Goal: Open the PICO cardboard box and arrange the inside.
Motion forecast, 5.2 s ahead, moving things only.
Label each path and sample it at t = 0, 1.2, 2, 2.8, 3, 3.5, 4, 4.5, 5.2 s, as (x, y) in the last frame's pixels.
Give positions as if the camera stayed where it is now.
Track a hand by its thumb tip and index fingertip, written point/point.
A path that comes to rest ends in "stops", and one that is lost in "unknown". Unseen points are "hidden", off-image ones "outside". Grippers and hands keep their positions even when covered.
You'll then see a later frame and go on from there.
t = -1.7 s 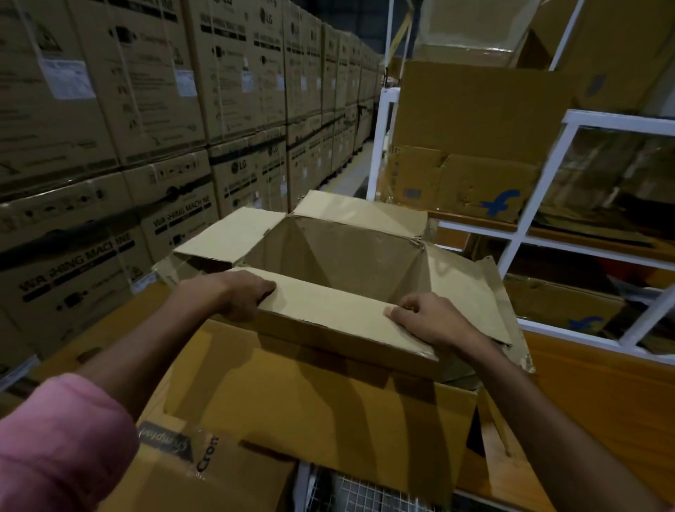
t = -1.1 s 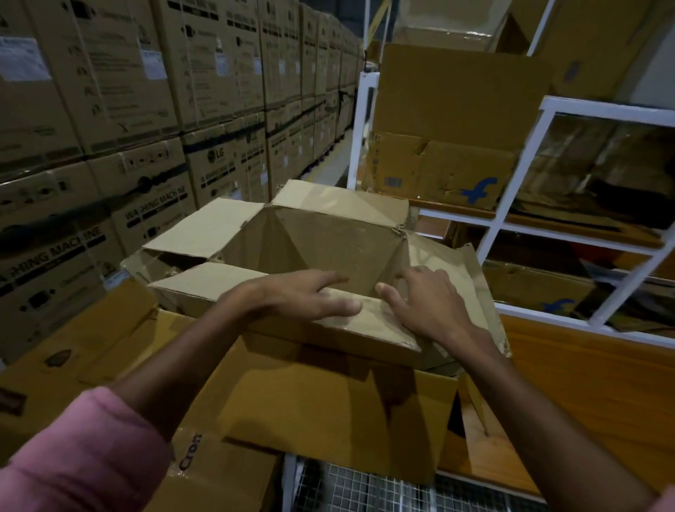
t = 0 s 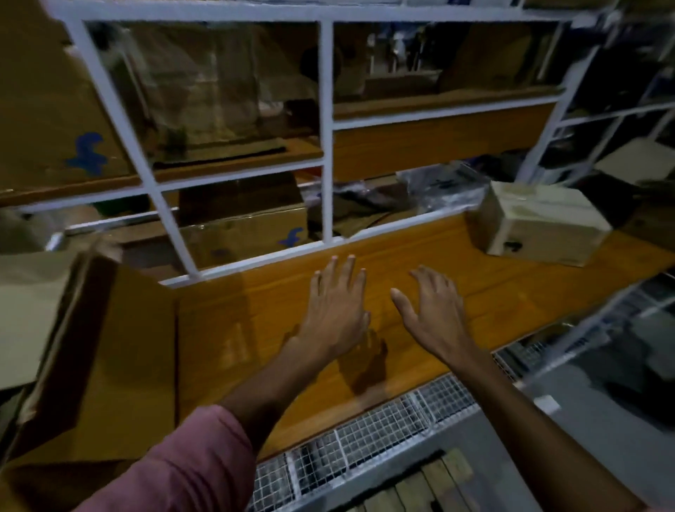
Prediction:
small PICO cardboard box: (542, 223) (571, 189) (490, 213) (361, 275) (366, 280) (382, 274) (388, 292) (402, 322) (359, 303)
left hand: (371, 308)/(363, 264) (514, 239)/(506, 219) (451, 268)/(438, 243) (360, 352)/(328, 312) (365, 366)/(329, 327) (341, 303)/(310, 274) (345, 351)/(318, 328) (361, 344)/(336, 325) (344, 335)/(323, 326)
right hand: (395, 289)/(411, 273) (535, 209)/(538, 204) (441, 257)/(440, 240) (377, 345)/(386, 308) (381, 359)/(387, 319) (371, 295)/(370, 271) (387, 325)/(381, 299) (388, 347)/(382, 320) (404, 294)/(424, 279)

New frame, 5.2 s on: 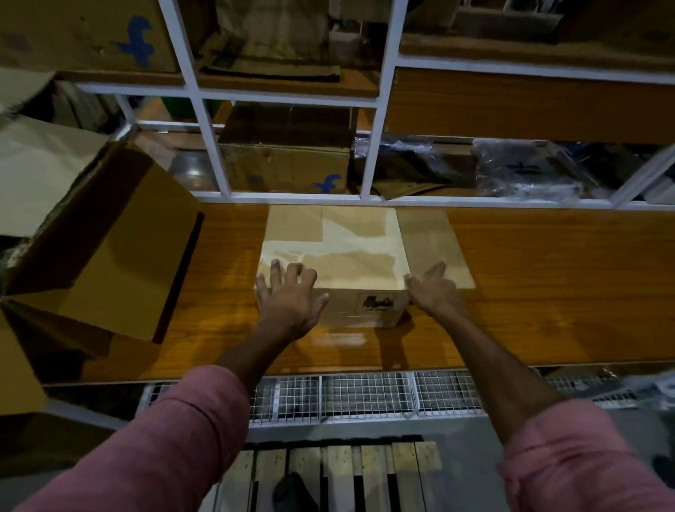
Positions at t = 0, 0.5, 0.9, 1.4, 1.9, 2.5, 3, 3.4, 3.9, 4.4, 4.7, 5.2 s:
small PICO cardboard box: (337, 264) (333, 262) (332, 258) (338, 264) (340, 270) (342, 270) (337, 259) (343, 266) (343, 256) (352, 265) (354, 266) (341, 218)
left hand: (328, 293)/(313, 277) (319, 293)/(310, 280) (318, 284)/(311, 271) (335, 209)/(318, 216) (333, 287)/(329, 285) (293, 272)/(269, 253) (279, 269)/(267, 262) (281, 272)/(268, 264) (283, 269)/(272, 263) (316, 311)/(290, 275) (304, 345)/(314, 284) (296, 305)/(273, 235)
right hand: (410, 274)/(441, 265) (410, 267)/(408, 291) (349, 253)/(354, 236) (351, 201)/(360, 209) (349, 298)/(347, 287) (343, 277)/(349, 297) (328, 229)/(341, 194) (332, 215)/(337, 209) (345, 265)/(345, 266) (386, 315)/(413, 294) (385, 323)/(405, 300) (393, 280)/(422, 269)

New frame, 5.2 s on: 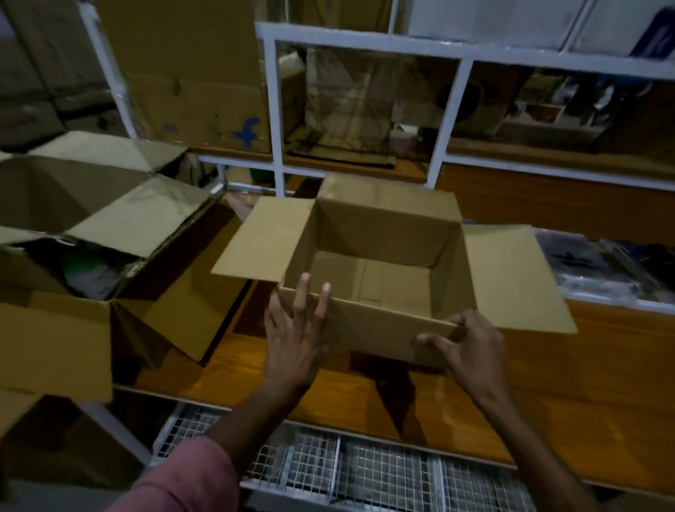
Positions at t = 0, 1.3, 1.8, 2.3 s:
small PICO cardboard box: (380, 277) outside outside outside
left hand: (329, 349)/(322, 283) outside outside outside
right hand: (421, 340)/(449, 333) outside/(2, 119) (5, 166)/(43, 159) (7, 188)/(50, 187)

